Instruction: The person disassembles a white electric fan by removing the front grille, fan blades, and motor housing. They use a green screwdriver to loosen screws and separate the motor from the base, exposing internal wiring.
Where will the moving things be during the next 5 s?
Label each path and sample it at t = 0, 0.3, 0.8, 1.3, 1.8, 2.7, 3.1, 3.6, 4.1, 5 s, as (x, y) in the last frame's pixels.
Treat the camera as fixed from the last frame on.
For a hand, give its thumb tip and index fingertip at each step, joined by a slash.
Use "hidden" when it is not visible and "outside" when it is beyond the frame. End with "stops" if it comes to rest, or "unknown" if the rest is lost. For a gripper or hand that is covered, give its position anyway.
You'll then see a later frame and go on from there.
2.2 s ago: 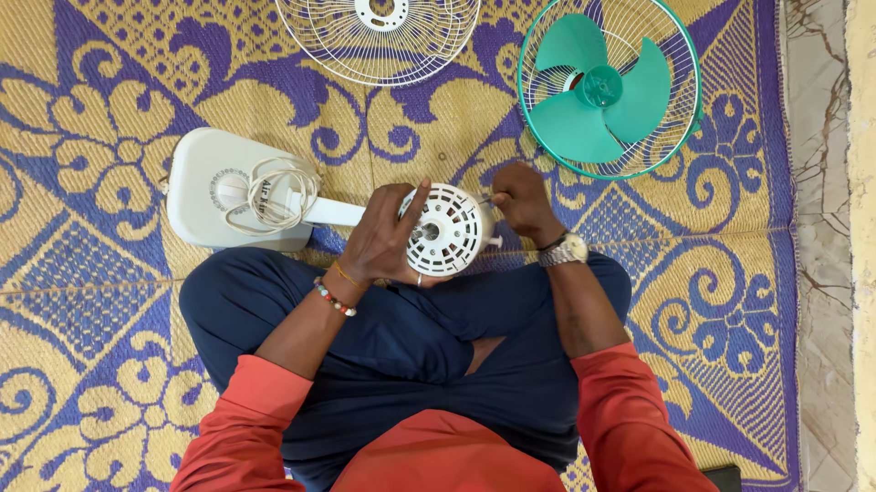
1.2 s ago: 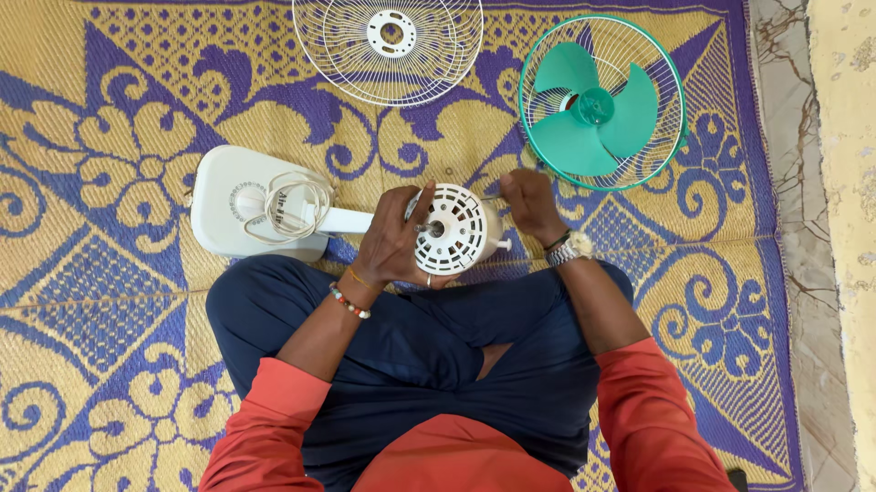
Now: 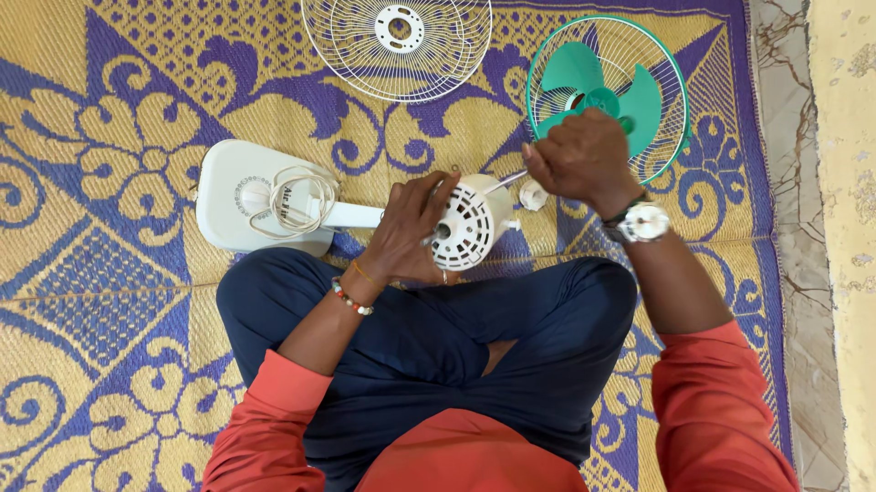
green-handled screwdriver: (528, 172) (580, 179) (506, 249) (540, 207) (487, 175) (455, 168) (459, 166) (447, 165) (476, 136) hidden
white cylindrical motor cover: (493, 206) (496, 208) (494, 217) (483, 211) (466, 215) (458, 208) (461, 210) (458, 207) (465, 213) (495, 211)
left hand: (460, 271)/(454, 174) (462, 266)/(452, 170) (469, 275)/(461, 179) (454, 279)/(469, 197) (451, 293)/(482, 220) (460, 251)/(483, 222) (461, 256)/(484, 225) (458, 255)/(486, 226) (452, 290)/(488, 221) (463, 263)/(465, 184)
right hand: (525, 144)/(558, 164) (541, 167)/(564, 169) (462, 254)/(497, 186) (544, 193)/(531, 202) (486, 174)/(501, 174) (442, 185)/(451, 184) (440, 179)/(461, 178) (427, 181)/(447, 178) (438, 150)/(461, 156) (490, 200)/(494, 191)

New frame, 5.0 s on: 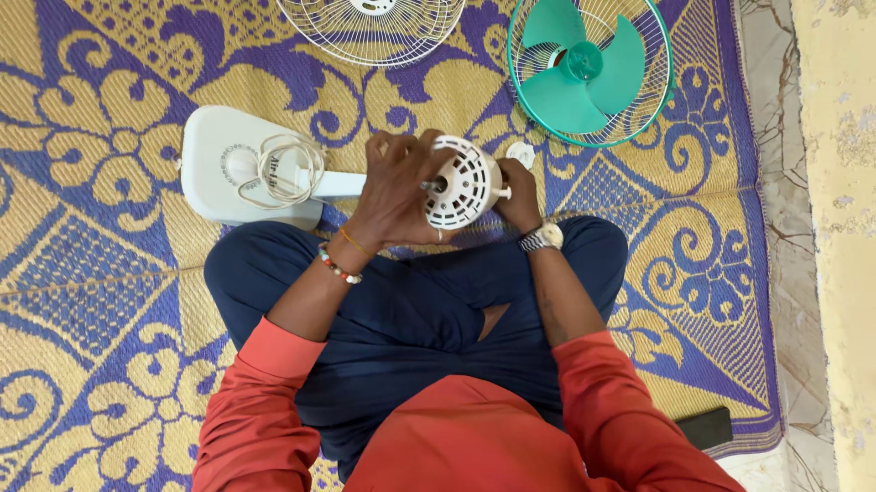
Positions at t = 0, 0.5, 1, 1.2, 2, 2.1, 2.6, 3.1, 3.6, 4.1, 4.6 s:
white table fan body with motor: (345, 184) (373, 165) (442, 148) (445, 149) (466, 157) (468, 156) (459, 157) (465, 162) (462, 153) stops
white cylindrical motor cover: (486, 180) (501, 152) (540, 109) (540, 117) (546, 140) (547, 139) (530, 140) stops
left hand: (457, 231)/(454, 151) (468, 197)/(443, 112) (485, 165)/(442, 45) (481, 175)/(437, 48) (477, 198)/(458, 73) (479, 200)/(457, 73) (437, 198)/(406, 167) (569, 197)/(584, 142) (571, 198)/(583, 152) (575, 200)/(582, 157) (574, 214)/(584, 151)
right hand: (481, 172)/(485, 165) (517, 182)/(495, 138) (555, 162)/(607, 42) (554, 161)/(598, 52) (553, 187)/(617, 69) (554, 188)/(617, 70) (539, 195)/(604, 82) (518, 181)/(609, 70) (536, 162)/(609, 80) (551, 175)/(607, 94) (527, 205)/(597, 95)

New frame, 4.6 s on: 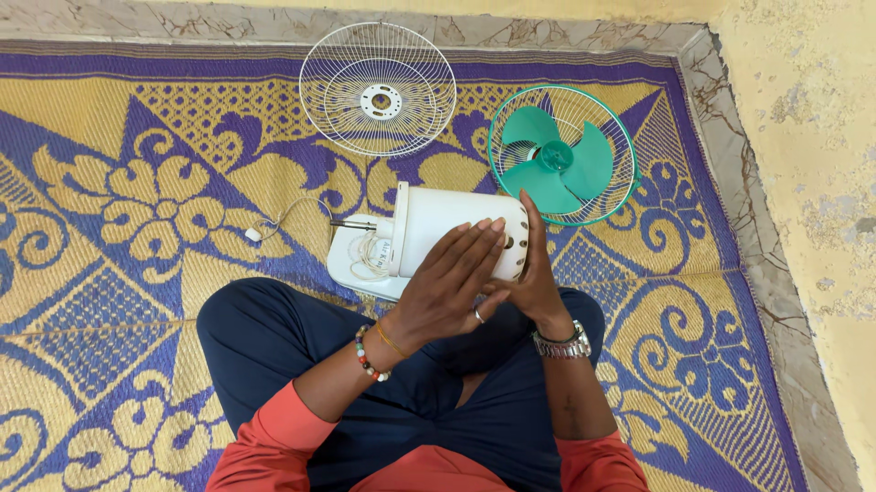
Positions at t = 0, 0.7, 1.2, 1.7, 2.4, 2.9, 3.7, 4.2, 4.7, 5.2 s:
left hand: (507, 293)/(501, 236) (518, 306)/(503, 245) (501, 281)/(498, 242) (472, 268)/(483, 244) (486, 285)/(474, 252) (487, 288)/(475, 248) (422, 246)/(401, 201) (409, 238)/(405, 192) (414, 246)/(405, 188) (431, 236)/(438, 201)
right hand: (476, 288)/(526, 196) (477, 281)/(520, 191) (480, 284)/(511, 192) (472, 278)/(513, 196) (467, 271)/(515, 204) (462, 271)/(517, 204) (473, 274)/(514, 195) (481, 276)/(517, 199) (483, 268)/(518, 195) (480, 259)/(520, 191)

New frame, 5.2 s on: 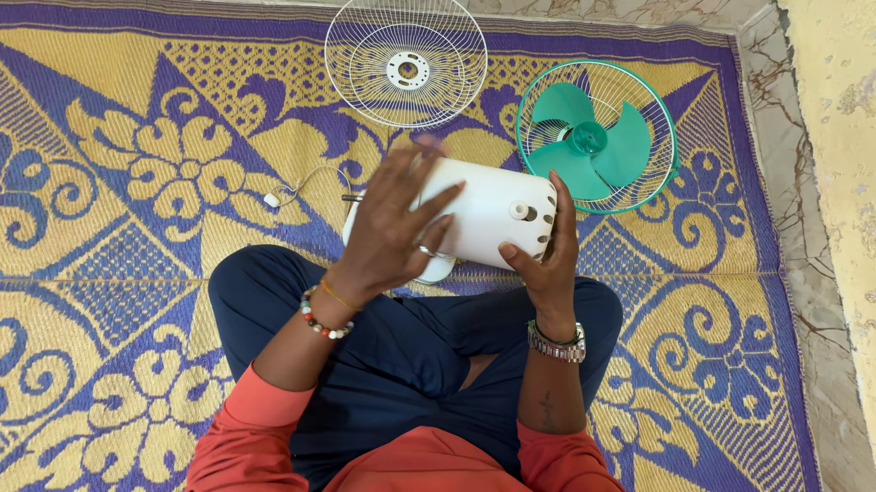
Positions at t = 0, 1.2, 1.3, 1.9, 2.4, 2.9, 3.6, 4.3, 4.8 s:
white table fan body with motor: (427, 225) (424, 210) (425, 209) (423, 204) (422, 204) (429, 206) (431, 214) (430, 227) (431, 223)
white cylindrical motor cover: (490, 216) (485, 217) (485, 216) (484, 211) (484, 212) (494, 213) (500, 217) (495, 226) (526, 232)
left hand: (451, 216)/(463, 177) (516, 222)/(532, 176) (518, 221)/(531, 174) (515, 211)/(533, 166) (515, 222)/(538, 170) (523, 220)/(544, 172) (518, 232)/(520, 227) (531, 218)/(522, 185) (529, 173)/(523, 161)
right hand: (501, 245)/(552, 174) (498, 238)/(547, 156) (502, 237)/(547, 154) (499, 234)/(548, 147) (499, 239)/(551, 154) (511, 248)/(563, 156) (510, 245)/(563, 163) (504, 262)/(566, 184) (542, 276)/(607, 199)

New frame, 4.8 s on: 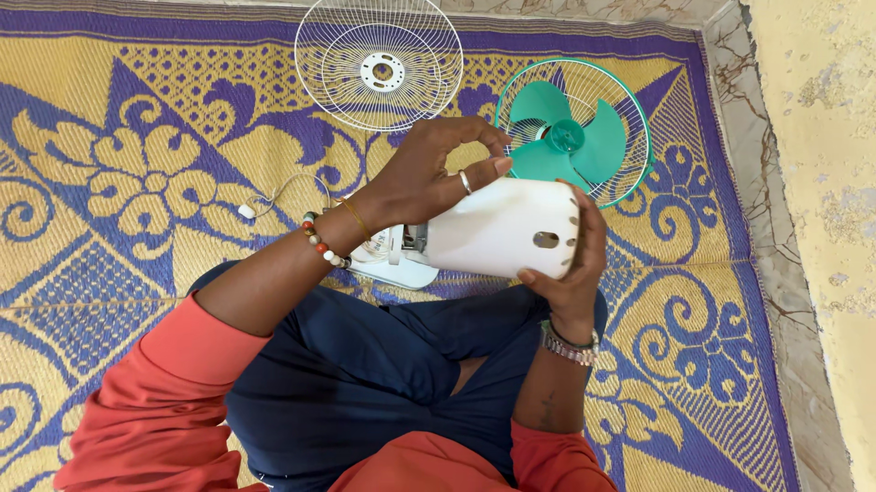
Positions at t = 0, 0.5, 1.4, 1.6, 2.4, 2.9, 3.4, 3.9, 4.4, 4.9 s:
white cylindrical motor cover: (504, 228) (588, 220) (586, 165) (561, 145) (582, 155) (567, 158) (550, 168) (532, 153) stops
left hand: (503, 165)/(496, 156) (494, 153)/(491, 149) (401, 225)/(389, 191) (392, 231)/(378, 199) (391, 244)/(369, 225) (391, 238)/(365, 225) (394, 234)/(376, 212) (403, 245)/(386, 218) (403, 251)/(400, 235) (406, 264)/(408, 238)
right hand: (523, 272)/(581, 194) (635, 257)/(640, 196) (621, 201)/(587, 171) (597, 176)/(561, 154) (611, 177)/(598, 180) (582, 173)/(628, 195) (575, 181)/(623, 191) (518, 189)/(500, 189) (472, 229)/(467, 218) (468, 235)/(468, 225)

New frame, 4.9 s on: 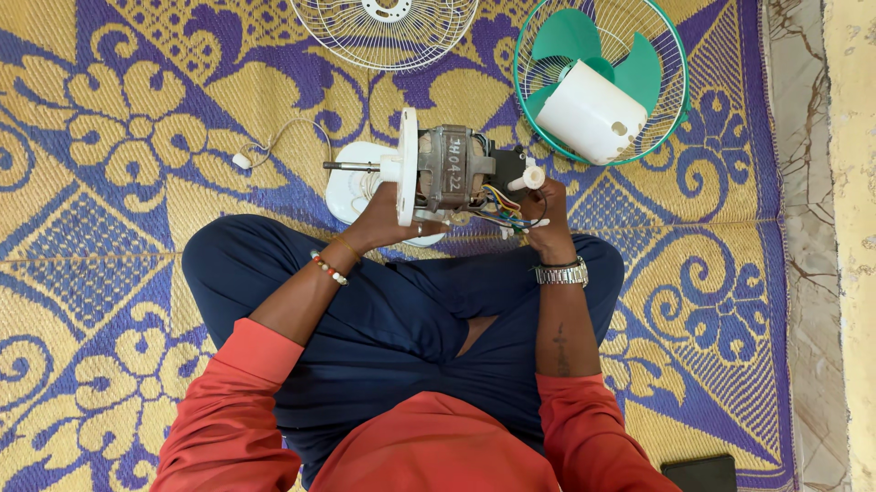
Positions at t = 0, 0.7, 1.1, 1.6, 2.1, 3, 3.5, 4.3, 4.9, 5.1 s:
left hand: (445, 234)/(445, 202) (439, 226)/(438, 201) (446, 224)/(441, 205) (448, 225)/(443, 206) (433, 220)/(438, 190) (427, 232)/(445, 226) (442, 245)/(445, 245) (411, 246)/(414, 226) (423, 248)/(415, 244) (418, 246)/(428, 250)
right hand: (506, 193)/(506, 183) (535, 185)/(523, 182) (477, 246)/(462, 223) (537, 257)/(509, 242) (438, 277)/(440, 255) (461, 279)/(485, 250) (417, 286)/(423, 260) (449, 271)/(452, 256) (439, 273)/(446, 247) (437, 273)/(437, 250)

